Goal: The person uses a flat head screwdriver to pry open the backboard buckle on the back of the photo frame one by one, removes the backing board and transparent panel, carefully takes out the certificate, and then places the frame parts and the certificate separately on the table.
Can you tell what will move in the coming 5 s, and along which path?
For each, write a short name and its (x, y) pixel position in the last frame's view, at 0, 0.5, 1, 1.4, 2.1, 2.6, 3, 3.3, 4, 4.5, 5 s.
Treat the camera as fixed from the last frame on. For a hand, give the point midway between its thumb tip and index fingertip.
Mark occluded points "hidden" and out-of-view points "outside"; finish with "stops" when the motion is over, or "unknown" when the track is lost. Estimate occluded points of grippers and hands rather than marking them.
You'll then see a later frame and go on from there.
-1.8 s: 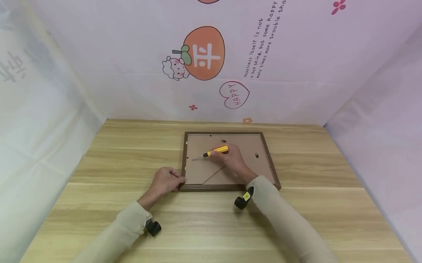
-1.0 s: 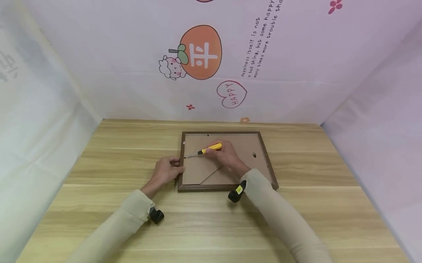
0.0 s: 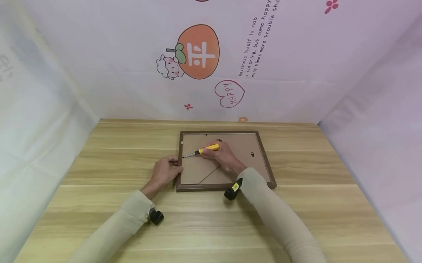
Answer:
yellow-handled screwdriver: (202, 150) (192, 146) (183, 147) (192, 146) (201, 148) (209, 152) stops
left hand: (186, 166) (186, 165) (186, 165) (186, 165) (185, 163) (184, 147) (185, 149) (184, 151) (181, 159) (180, 142) (184, 143)
right hand: (208, 149) (193, 146) (183, 149) (192, 145) (206, 147) (215, 150) stops

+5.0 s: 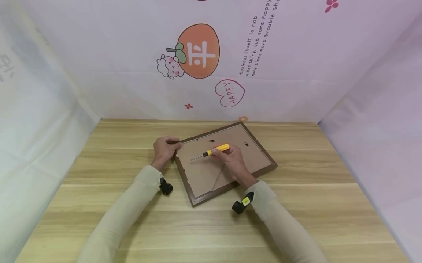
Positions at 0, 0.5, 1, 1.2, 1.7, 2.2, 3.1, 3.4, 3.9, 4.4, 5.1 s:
yellow-handled screwdriver: (211, 152) (211, 152) (211, 152) (211, 152) (210, 153) (209, 157) (208, 158) (207, 158) (199, 156) (192, 156) (204, 156)
left hand: (185, 142) (183, 156) (185, 170) (186, 176) (188, 184) stops
right hand: (217, 149) (217, 150) (216, 149) (216, 149) (216, 149) (214, 154) (214, 156) (212, 156) (200, 155) (192, 157) (207, 152)

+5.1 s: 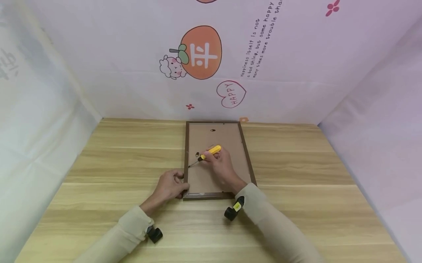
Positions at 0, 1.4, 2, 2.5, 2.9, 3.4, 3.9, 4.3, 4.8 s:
yellow-handled screwdriver: (205, 156) (199, 156) (207, 161) (220, 163) (247, 155) (284, 157) (300, 161) (307, 159) (315, 158)
right hand: (209, 151) (198, 155) (213, 162) (229, 166) (256, 158) (293, 162) (308, 164) (314, 164) (322, 164)

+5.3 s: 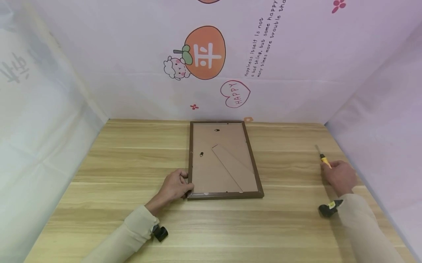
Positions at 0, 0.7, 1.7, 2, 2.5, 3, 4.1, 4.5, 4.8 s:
brown wooden photo frame: (222, 160) (222, 160) (222, 160) (222, 160) (221, 161) (217, 170) (213, 189) stops
brown backing board: (222, 159) (222, 159) (222, 159) (222, 159) (221, 159) (217, 169) (213, 188) stops
left hand: (194, 182) (194, 181) (194, 183) (195, 183) (196, 184) (181, 161) (174, 158) (177, 163) (175, 165)
right hand: (331, 165) (332, 161) (267, 167) (259, 171) (259, 172) (259, 171) (257, 172) (257, 170) (262, 165)

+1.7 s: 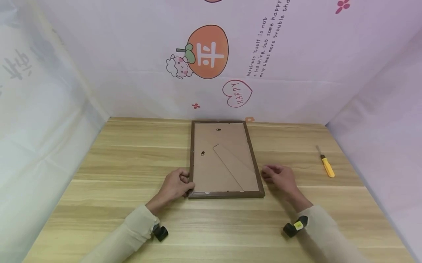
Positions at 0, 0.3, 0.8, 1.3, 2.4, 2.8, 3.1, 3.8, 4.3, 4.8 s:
brown wooden photo frame: (223, 159) (223, 159) (223, 160) (218, 170) (214, 189) (214, 189) (216, 189) (216, 177) (215, 176) (216, 180)
brown backing board: (223, 158) (223, 158) (223, 159) (218, 169) (214, 187) (214, 188) (216, 187) (216, 176) (215, 175) (216, 178)
left hand: (195, 182) (196, 182) (197, 183) (182, 160) (175, 156) (178, 162) (177, 164) (173, 170) (171, 168) (175, 167)
right hand: (268, 167) (260, 171) (260, 172) (261, 171) (258, 171) (258, 170) (264, 165) (271, 170) (263, 172) (266, 168)

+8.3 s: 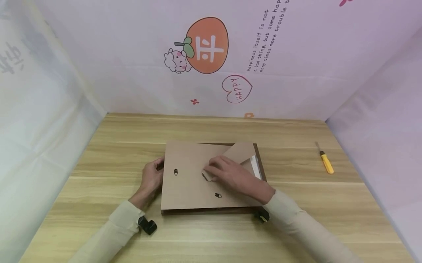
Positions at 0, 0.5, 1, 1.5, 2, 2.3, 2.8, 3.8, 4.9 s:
brown backing board: (209, 175) (208, 179) (209, 179) (211, 179) (212, 182) (213, 182) (220, 185) hidden (292, 159)
right hand: (211, 175) (210, 176) (226, 160) (229, 160) (230, 162) (232, 159) (243, 162) unknown

